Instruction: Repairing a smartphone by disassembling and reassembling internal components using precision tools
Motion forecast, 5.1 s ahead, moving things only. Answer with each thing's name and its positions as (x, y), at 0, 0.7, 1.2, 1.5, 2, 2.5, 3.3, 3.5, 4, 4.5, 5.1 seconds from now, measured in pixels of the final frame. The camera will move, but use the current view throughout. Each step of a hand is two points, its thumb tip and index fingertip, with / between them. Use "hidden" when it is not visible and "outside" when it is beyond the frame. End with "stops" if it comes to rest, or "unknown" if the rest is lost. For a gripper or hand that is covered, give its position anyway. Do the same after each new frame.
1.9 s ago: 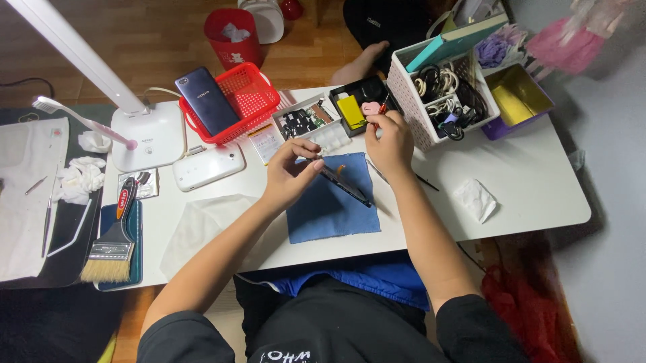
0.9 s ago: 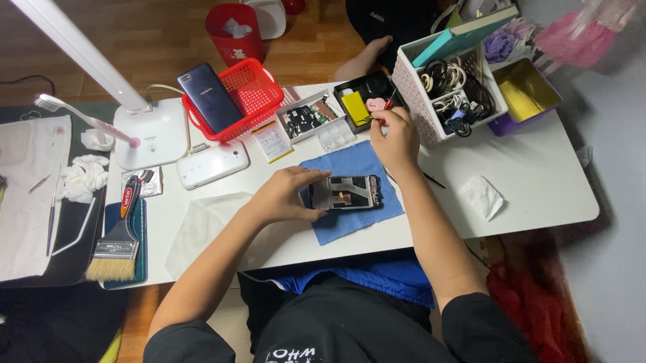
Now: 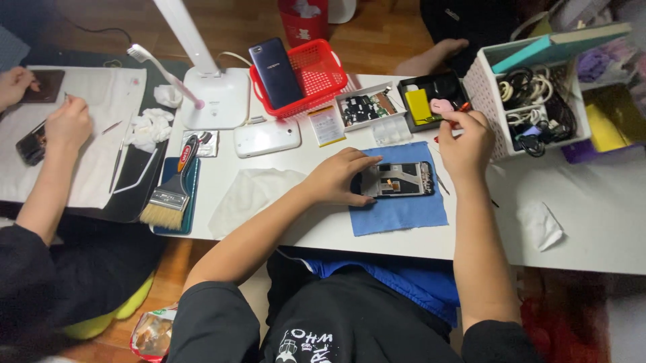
red precision screwdriver: (463, 109) (452, 113) (456, 110) (462, 138) (467, 160) (468, 161) (464, 161) (465, 161) (465, 160) (469, 157) (471, 158)
right hand: (447, 123)/(445, 116) (443, 133)/(435, 120) (448, 129)/(436, 120) (450, 150)/(445, 137) (453, 173)/(452, 165) (454, 177)/(452, 171) (454, 177)/(450, 175) (455, 177)/(450, 175) (456, 175)/(451, 167) (455, 172)/(451, 159) (457, 171)/(453, 160)

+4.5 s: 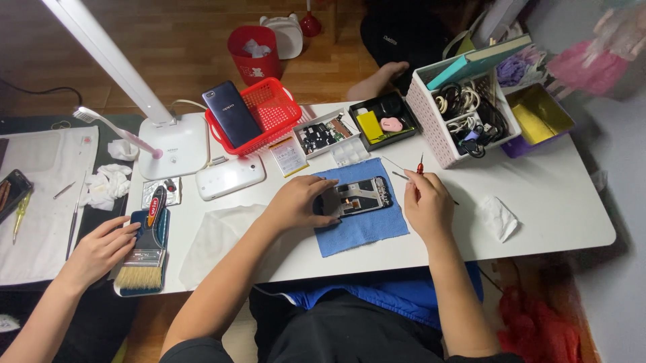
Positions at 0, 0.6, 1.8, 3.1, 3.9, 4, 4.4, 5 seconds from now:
red precision screwdriver: (420, 169) (422, 170) (414, 171) (404, 171) (355, 147) (356, 143) (369, 133) (393, 139)
right hand: (411, 185)/(405, 173) (413, 183)/(407, 174) (409, 184)/(400, 175) (409, 182)/(395, 173) (352, 147)/(355, 146) (355, 144)/(355, 139) (370, 141)/(373, 123) (394, 131)/(397, 105)

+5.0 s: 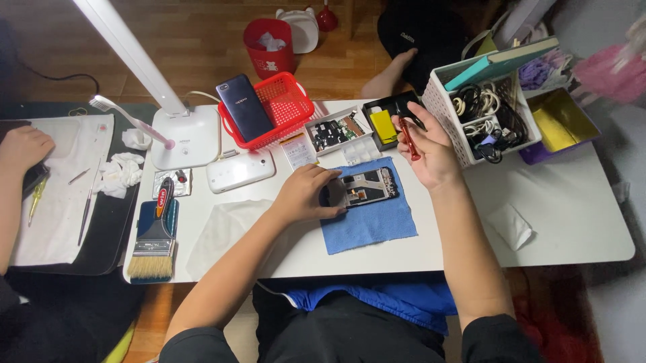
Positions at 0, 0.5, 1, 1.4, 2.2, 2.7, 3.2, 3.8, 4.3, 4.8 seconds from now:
red precision screwdriver: (408, 138) (428, 129) (419, 145) (422, 145) (432, 131) (434, 133) (429, 138) stops
left hand: (341, 211)/(340, 174) (341, 211)/(340, 176) (342, 211)/(340, 177) (342, 211)/(340, 178) (329, 142)/(325, 135) (349, 127)/(343, 126) (345, 126)/(343, 124) (347, 125)/(341, 118) (353, 122)/(352, 118) (355, 117)/(357, 113)
right hand: (409, 130)/(414, 104) (428, 121)/(434, 107) (424, 124)/(424, 120) (432, 124)/(433, 118) (424, 132)/(438, 112) (426, 126)/(440, 109) (383, 145)/(381, 135) (372, 155)/(368, 147) (372, 153)/(368, 147) (377, 148)/(374, 143)

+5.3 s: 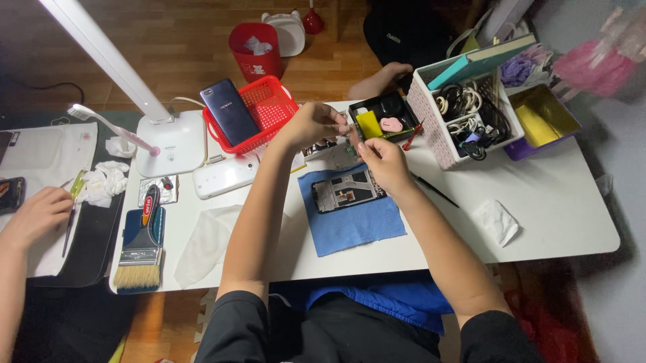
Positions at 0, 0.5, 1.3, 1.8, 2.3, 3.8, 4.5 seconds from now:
phone circuit board with copper shield: (353, 137) (356, 136) (338, 159) (303, 180) (301, 181) (321, 196) (321, 196)
left hand: (346, 129)/(344, 125) (344, 128)/(345, 122) (344, 178)/(336, 160) (314, 197)/(307, 165) (311, 197)/(302, 166) (326, 214)/(325, 182) (327, 213)/(323, 184)
right hand: (359, 144)/(357, 153) (360, 143)/(360, 153) (348, 164)/(348, 171) (336, 177)/(329, 173) (332, 174)/(335, 175) (344, 160)/(339, 158) (341, 163)/(336, 161)

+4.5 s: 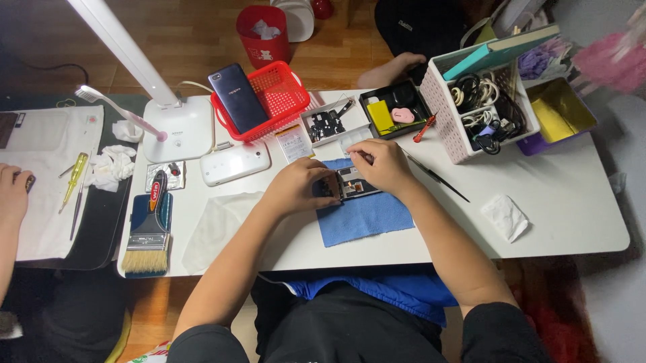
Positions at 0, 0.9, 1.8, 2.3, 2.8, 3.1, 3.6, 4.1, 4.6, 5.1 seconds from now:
right hand: (353, 153)/(348, 151) (352, 156)/(346, 154) (351, 158)/(346, 158) (346, 187)/(344, 185) (341, 190)/(343, 186) (338, 186)/(345, 184) (343, 185)/(343, 181) (342, 188)/(344, 184) stops

